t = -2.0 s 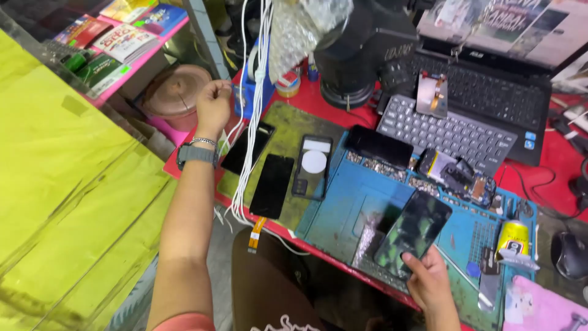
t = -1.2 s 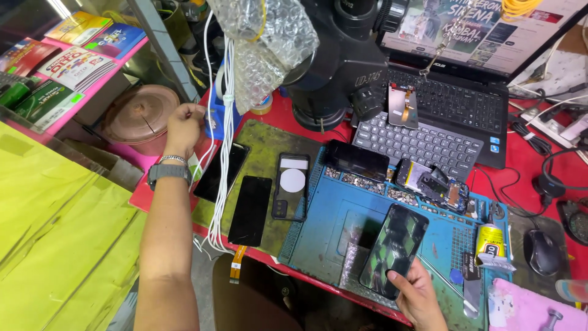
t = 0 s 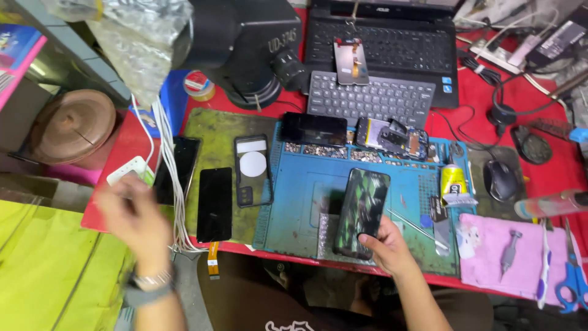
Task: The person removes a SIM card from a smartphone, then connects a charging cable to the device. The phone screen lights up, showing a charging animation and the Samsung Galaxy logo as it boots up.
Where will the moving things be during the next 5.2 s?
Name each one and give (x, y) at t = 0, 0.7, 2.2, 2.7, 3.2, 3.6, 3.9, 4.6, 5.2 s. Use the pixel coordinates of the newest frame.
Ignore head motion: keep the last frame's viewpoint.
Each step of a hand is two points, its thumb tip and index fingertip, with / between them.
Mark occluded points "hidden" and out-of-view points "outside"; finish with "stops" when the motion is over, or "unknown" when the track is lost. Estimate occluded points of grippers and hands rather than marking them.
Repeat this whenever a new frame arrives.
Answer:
blue Samsung smartphone: (362, 213) (343, 271) (343, 302) (341, 295) (341, 298) (341, 297) (342, 297) (330, 292) (329, 312)
left hand: (144, 184)/(148, 178) (324, 303)/(314, 250) (358, 291)/(351, 281) (363, 294)/(349, 280) (364, 294)/(349, 280) (367, 293)/(352, 280) (366, 293)/(352, 281) (345, 275)/(330, 262) (348, 294)/(332, 274)
right hand: (361, 237)/(362, 219) (383, 267)/(384, 233) (380, 293)/(380, 293) (371, 289)/(374, 290) (367, 291)/(371, 291) (368, 291)/(371, 290) (368, 293)/(372, 293) (352, 274)/(351, 273) (351, 292)/(350, 290)

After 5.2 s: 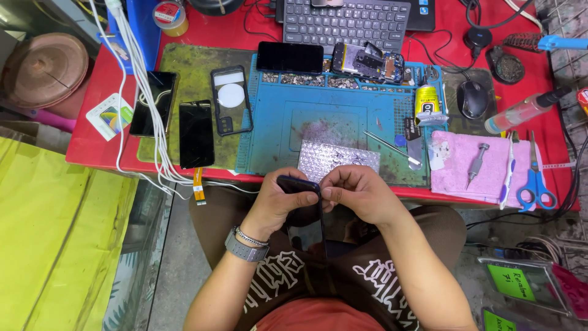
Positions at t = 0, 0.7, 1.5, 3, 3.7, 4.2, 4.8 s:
blue Samsung smartphone: (303, 211) (309, 220) (321, 213) (327, 220) (327, 213) stops
metal SIM ejector pin: hidden hidden (372, 239) (379, 234) (379, 227) (378, 230) hidden
left hand: (320, 196)/(307, 182) (323, 230)/(315, 209) (342, 243)/(337, 247) (348, 260)/(348, 257) (345, 245)/(343, 244) (350, 246)/(346, 245) (345, 240)/(343, 239)
right hand: (322, 191)/(321, 191) (326, 218)/(324, 217) (364, 246)/(363, 244) (374, 247)/(371, 266) (368, 243)/(367, 244) (360, 242)/(361, 246) (364, 233)/(355, 236)

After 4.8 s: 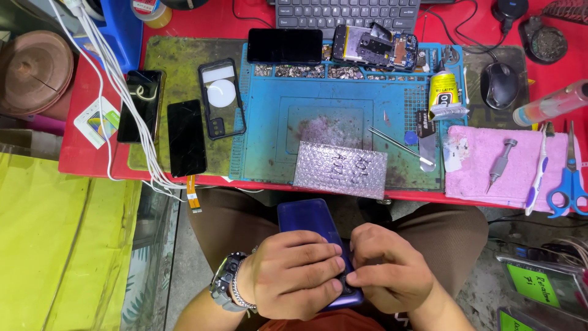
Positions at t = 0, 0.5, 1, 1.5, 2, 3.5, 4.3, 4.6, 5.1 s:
blue Samsung smartphone: (318, 250) (315, 271) (334, 232) (326, 156) (337, 136) (342, 140) (331, 141) stops
white charging cable: hidden hidden hidden hidden hidden hidden hidden (165, 178) (169, 189)
left hand: (336, 289)/(335, 286) (333, 297)/(320, 268) (319, 244)/(322, 236) (296, 139)/(300, 119) (313, 126)/(321, 118) (322, 141)/(315, 108) (130, 190)/(135, 185) (196, 191)/(176, 182) (172, 211)/(180, 209)
right hand: (360, 274)/(350, 278) (337, 258)/(331, 247) (353, 234)/(348, 219) (341, 162)/(329, 149) (356, 123)/(324, 130) (365, 130)/(328, 131) (361, 121)/(311, 129) (362, 123)/(314, 120) (357, 125)/(314, 121)

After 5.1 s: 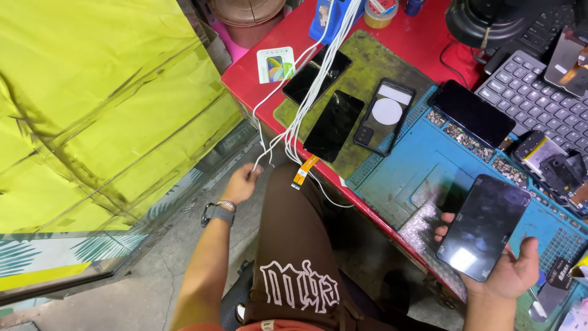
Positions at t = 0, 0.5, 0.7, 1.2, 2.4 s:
blue Samsung smartphone: (483, 227) (485, 228) (484, 229) (485, 228) (503, 247)
white charging cable: (268, 150) (250, 171) (232, 170) (239, 175) (323, 220)
left hand: (258, 168)/(263, 171) (226, 243)/(246, 236) (255, 218)/(269, 214) (284, 212)/(296, 201) (465, 292)/(464, 285)
right hand: (532, 240)/(473, 201) (532, 241)/(476, 199) (532, 242)/(474, 203) (533, 242)/(477, 198) (551, 264)/(504, 217)

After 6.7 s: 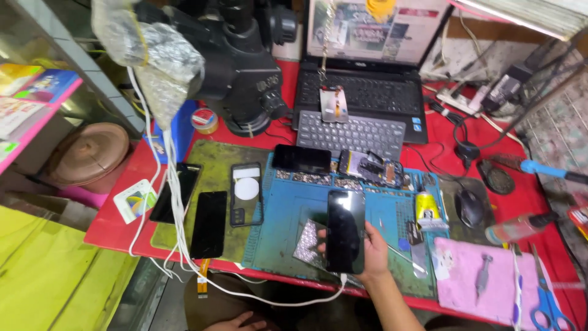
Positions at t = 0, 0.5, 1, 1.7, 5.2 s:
white charging cable: (239, 294) (226, 280) (232, 289) (230, 287) (254, 286)
right hand: (364, 221)/(330, 217) (369, 212)/(335, 215) (366, 214)/(333, 215) (370, 215)/(333, 214) (356, 234)/(333, 217)

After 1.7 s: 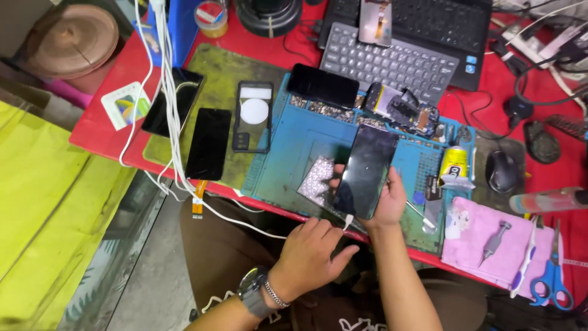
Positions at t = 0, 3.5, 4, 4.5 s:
blue Samsung smartphone: (366, 172) (353, 177) (353, 176) (361, 173)
white charging cable: (225, 218) (251, 222) (249, 222) (245, 229)
right hand: (391, 166)/(348, 159) (372, 184)/(348, 162) (372, 184)/(348, 163) (389, 175)/(348, 160)

